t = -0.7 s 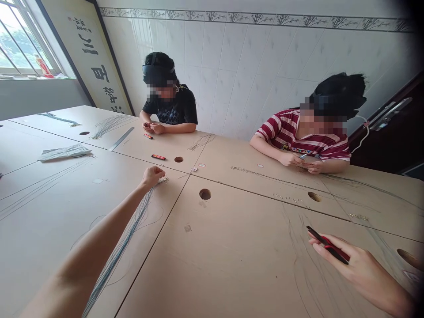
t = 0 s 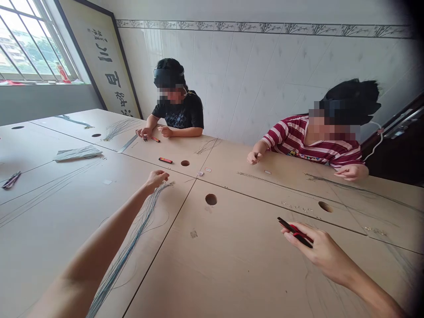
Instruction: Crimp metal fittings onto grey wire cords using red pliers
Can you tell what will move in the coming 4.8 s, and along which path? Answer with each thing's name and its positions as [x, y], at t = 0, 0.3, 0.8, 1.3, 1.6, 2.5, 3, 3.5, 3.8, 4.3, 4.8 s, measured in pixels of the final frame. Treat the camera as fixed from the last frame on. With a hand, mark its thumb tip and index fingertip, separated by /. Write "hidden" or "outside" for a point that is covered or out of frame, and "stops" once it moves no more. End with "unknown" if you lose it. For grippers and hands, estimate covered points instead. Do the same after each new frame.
red and black pliers: [295, 232] [291, 232] [225, 208] [181, 199] [182, 198] [279, 137] [363, 217] [295, 238] [286, 237] [268, 235] [262, 230]
grey wire cord with metal fitting: hidden hidden [167, 185] [171, 193] [173, 194] [216, 173] [232, 204] [280, 268] [272, 261] [263, 265] [257, 258]
left hand: [169, 173]/[169, 172] [174, 173]/[173, 172] [178, 176]/[178, 175] [179, 185]/[179, 183] [180, 192]/[181, 187] [163, 206]/[164, 209] [167, 198]/[165, 202] [254, 235]/[259, 222] [258, 226]/[268, 224] [259, 228]/[259, 235] [259, 228]/[255, 230]
right hand: [285, 231]/[285, 232] [281, 234]/[280, 236] [216, 202]/[213, 202] [177, 187]/[173, 192] [179, 186]/[175, 189] [264, 116]/[272, 123] [334, 206]/[337, 209] [280, 246]/[280, 251] [270, 240]/[270, 247] [251, 237]/[251, 244] [247, 232]/[250, 243]

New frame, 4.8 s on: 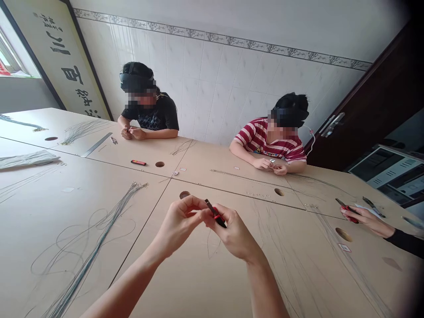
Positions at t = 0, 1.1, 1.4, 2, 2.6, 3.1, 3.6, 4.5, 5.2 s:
red and black pliers: [217, 215] [207, 219] [206, 219] [221, 212] [223, 213] [225, 214] [223, 216] stops
grey wire cord with metal fitting: [211, 237] [202, 238] [201, 241] [201, 240] [202, 243] [203, 242] [202, 242] stops
left hand: [212, 212]/[210, 215] [203, 212]/[209, 211] [200, 215]/[205, 213] [193, 203]/[197, 205] [201, 211]/[206, 209] [202, 212]/[208, 214] [204, 213]/[209, 217] [204, 214]/[205, 219] [205, 215]/[205, 219]
right hand: [204, 218]/[209, 227] [201, 217]/[200, 222] [204, 221]/[198, 220] [209, 212]/[208, 216] [210, 212]/[210, 221] [210, 213]/[211, 221] [209, 215]/[209, 224] [209, 216]/[210, 227] [209, 217]/[210, 228]

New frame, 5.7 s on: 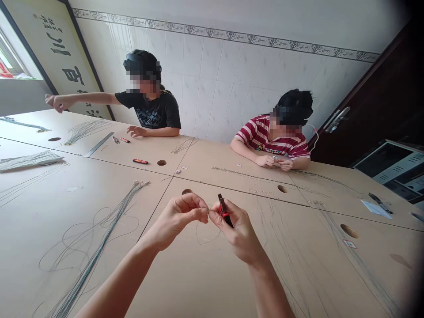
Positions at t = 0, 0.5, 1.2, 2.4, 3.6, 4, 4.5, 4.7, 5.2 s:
left hand: [208, 209]/[207, 213] [203, 205]/[201, 215] [202, 208]/[202, 217] [202, 212]/[213, 205] [205, 213]/[208, 218] [203, 216]/[206, 221] [204, 216]/[209, 217] stops

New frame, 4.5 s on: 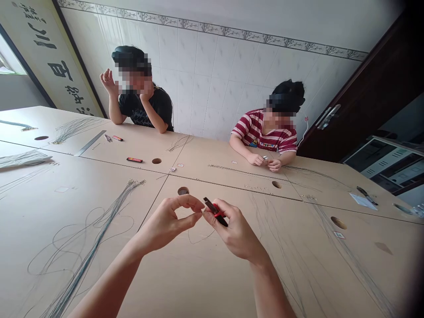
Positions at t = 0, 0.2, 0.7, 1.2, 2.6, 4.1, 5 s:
red and black pliers: [216, 212] [217, 210] [217, 212] [217, 212] [244, 203] [225, 217] [245, 207]
grey wire cord with metal fitting: [197, 239] [196, 237] [197, 236] [198, 236] [217, 225] [190, 225] [217, 224]
left hand: [199, 212]/[204, 213] [199, 213]/[204, 213] [200, 212]/[205, 213] [200, 212]/[202, 216] [158, 271]/[170, 232] [136, 165]/[152, 151] [207, 209]/[219, 230]
right hand: [205, 212]/[209, 220] [205, 211]/[211, 219] [206, 212]/[214, 220] [206, 212]/[214, 221] [232, 197]/[231, 203] [219, 209]/[220, 218] [236, 201]/[236, 210]

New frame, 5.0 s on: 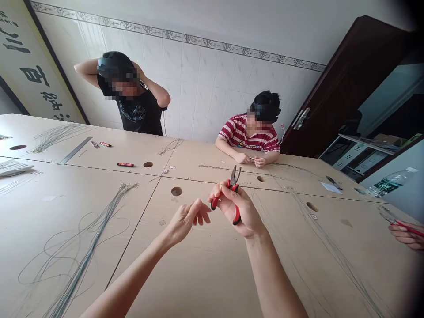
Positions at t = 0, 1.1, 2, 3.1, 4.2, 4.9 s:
red and black pliers: [230, 190] [229, 196] [225, 201] stops
grey wire cord with metal fitting: [209, 209] [211, 192] [211, 193] [210, 194] [207, 193] [202, 196]
left hand: [200, 199]/[212, 217] [201, 180]/[215, 184] [211, 191]/[211, 200] [208, 191]/[207, 200] [205, 188]/[204, 196] [202, 195]/[200, 200]
right hand: [223, 186]/[223, 194] [216, 192]/[216, 199] [218, 198]/[215, 197] [217, 197]/[215, 196] [214, 197]/[212, 195] [224, 196]/[222, 199]

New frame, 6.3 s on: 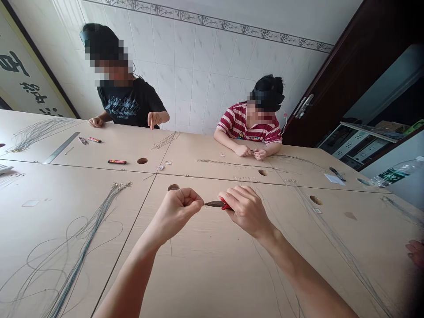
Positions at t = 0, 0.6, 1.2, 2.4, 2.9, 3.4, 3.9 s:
red and black pliers: [223, 204] [230, 206] [229, 211] [240, 223] [238, 223] [237, 222] [228, 213]
grey wire cord with metal fitting: [201, 205] [201, 209] [208, 209] [221, 223] [218, 226] [217, 224] [211, 214]
left hand: [202, 201]/[200, 210] [200, 209]/[196, 220] [192, 181]/[181, 197] [219, 219]/[208, 235] [215, 221]/[202, 233] [213, 220]/[201, 232] [208, 212]/[198, 221]
right hand: [225, 197]/[221, 200] [238, 199]/[231, 203] [238, 202]/[231, 207] [243, 210]/[245, 218] [242, 211]/[241, 217] [240, 211]/[240, 217] [231, 204]/[233, 209]

